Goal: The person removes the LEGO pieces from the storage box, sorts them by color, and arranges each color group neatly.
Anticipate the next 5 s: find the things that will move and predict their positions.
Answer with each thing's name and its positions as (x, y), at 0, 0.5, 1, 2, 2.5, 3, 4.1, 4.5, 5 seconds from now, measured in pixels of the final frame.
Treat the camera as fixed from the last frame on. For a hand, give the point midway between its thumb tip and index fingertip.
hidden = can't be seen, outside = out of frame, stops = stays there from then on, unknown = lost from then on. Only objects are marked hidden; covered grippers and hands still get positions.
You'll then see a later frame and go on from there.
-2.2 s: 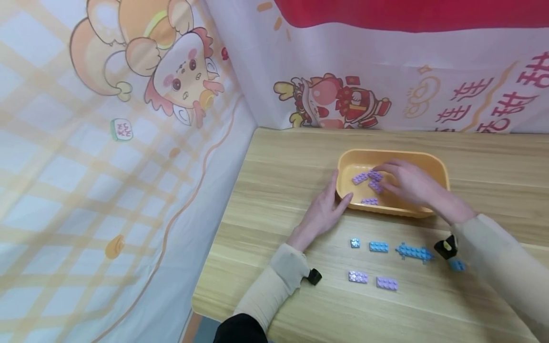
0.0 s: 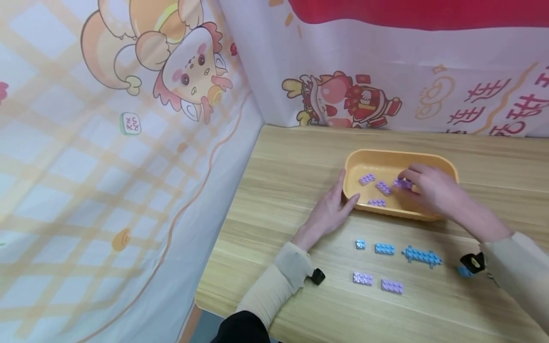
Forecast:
purple LEGO brick: (403, 184) (411, 199) (418, 229) (422, 294) (419, 303) stops
right hand: (394, 187) (404, 204) (407, 231) (412, 297) (406, 304) (409, 284) (396, 189) (385, 182) (378, 186)

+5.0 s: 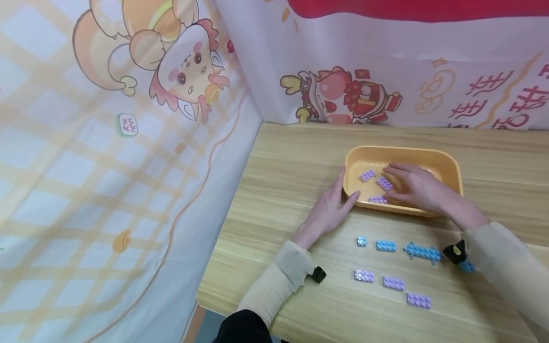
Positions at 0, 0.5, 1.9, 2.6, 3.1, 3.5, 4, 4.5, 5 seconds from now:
purple LEGO brick: (385, 184) (385, 183) (403, 196) (432, 234) (464, 262) (478, 285) (478, 298) (474, 301) (471, 299)
right hand: (378, 183) (379, 186) (404, 202) (433, 239) (466, 269) (472, 287) (481, 301) (476, 303) (471, 303)

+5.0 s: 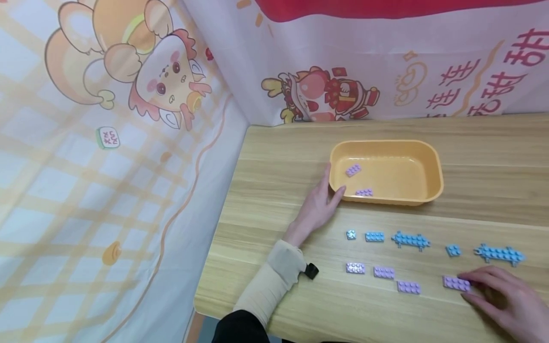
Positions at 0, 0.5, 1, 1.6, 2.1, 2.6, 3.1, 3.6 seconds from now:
right hand: (457, 286) (458, 251) (419, 198) (373, 172) (359, 170) (352, 169) (350, 167) (351, 172)

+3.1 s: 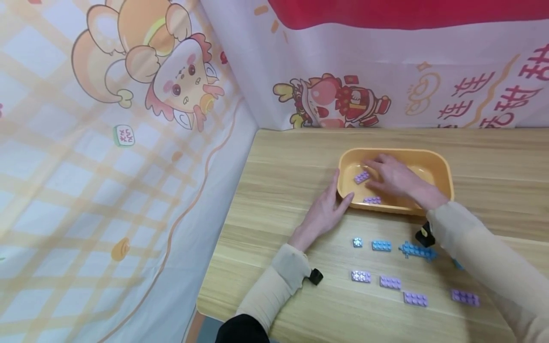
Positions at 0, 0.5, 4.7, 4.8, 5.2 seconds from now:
purple LEGO brick: (362, 176) (362, 178) (511, 312) stops
right hand: (359, 173) (360, 179) (522, 272) (526, 268) (513, 250)

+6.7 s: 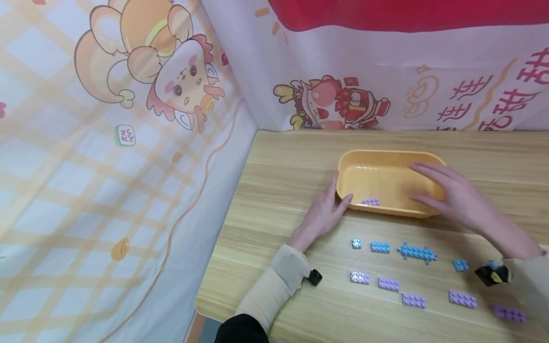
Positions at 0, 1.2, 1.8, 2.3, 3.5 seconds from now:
right hand: (405, 183) (368, 199) (365, 202) (368, 197) unknown

